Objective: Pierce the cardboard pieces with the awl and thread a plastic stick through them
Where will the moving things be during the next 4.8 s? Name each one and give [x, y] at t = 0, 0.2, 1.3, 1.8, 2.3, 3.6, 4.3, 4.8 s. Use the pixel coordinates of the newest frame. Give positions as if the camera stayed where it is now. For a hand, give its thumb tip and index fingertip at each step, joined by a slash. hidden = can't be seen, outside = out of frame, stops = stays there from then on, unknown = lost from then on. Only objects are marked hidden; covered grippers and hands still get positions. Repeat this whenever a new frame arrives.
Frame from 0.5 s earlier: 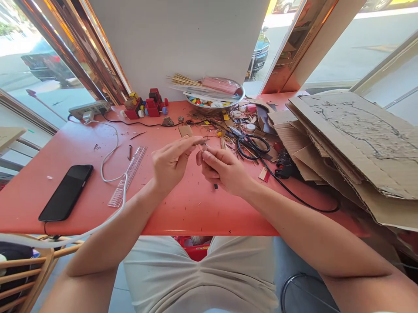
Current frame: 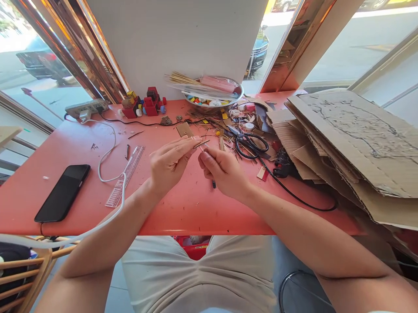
small folded cardboard strip: [186, 132] [188, 133] [189, 130] [186, 141] [170, 137] [186, 156] [189, 159] [185, 163]
thin translucent plastic stick: [203, 150] [203, 152] [193, 141] [195, 153] [176, 159] [191, 162] hidden hidden
yellow and black awl: hidden hidden hidden [228, 161] [219, 156] [199, 154] [200, 160] [202, 153]
left hand: [195, 148]/[202, 143] [194, 150]/[205, 146] [194, 153]/[208, 152] [178, 120]/[191, 128] [159, 110]/[176, 111] [180, 119]/[192, 129] [189, 130]/[192, 129] [187, 124]/[195, 136]
right hand: [191, 150]/[205, 167] [196, 148]/[207, 167] [194, 150]/[204, 169] [186, 154]/[197, 171] [220, 151]/[220, 154] [195, 159]/[186, 159] [197, 167]/[191, 169] [209, 157]/[197, 153]

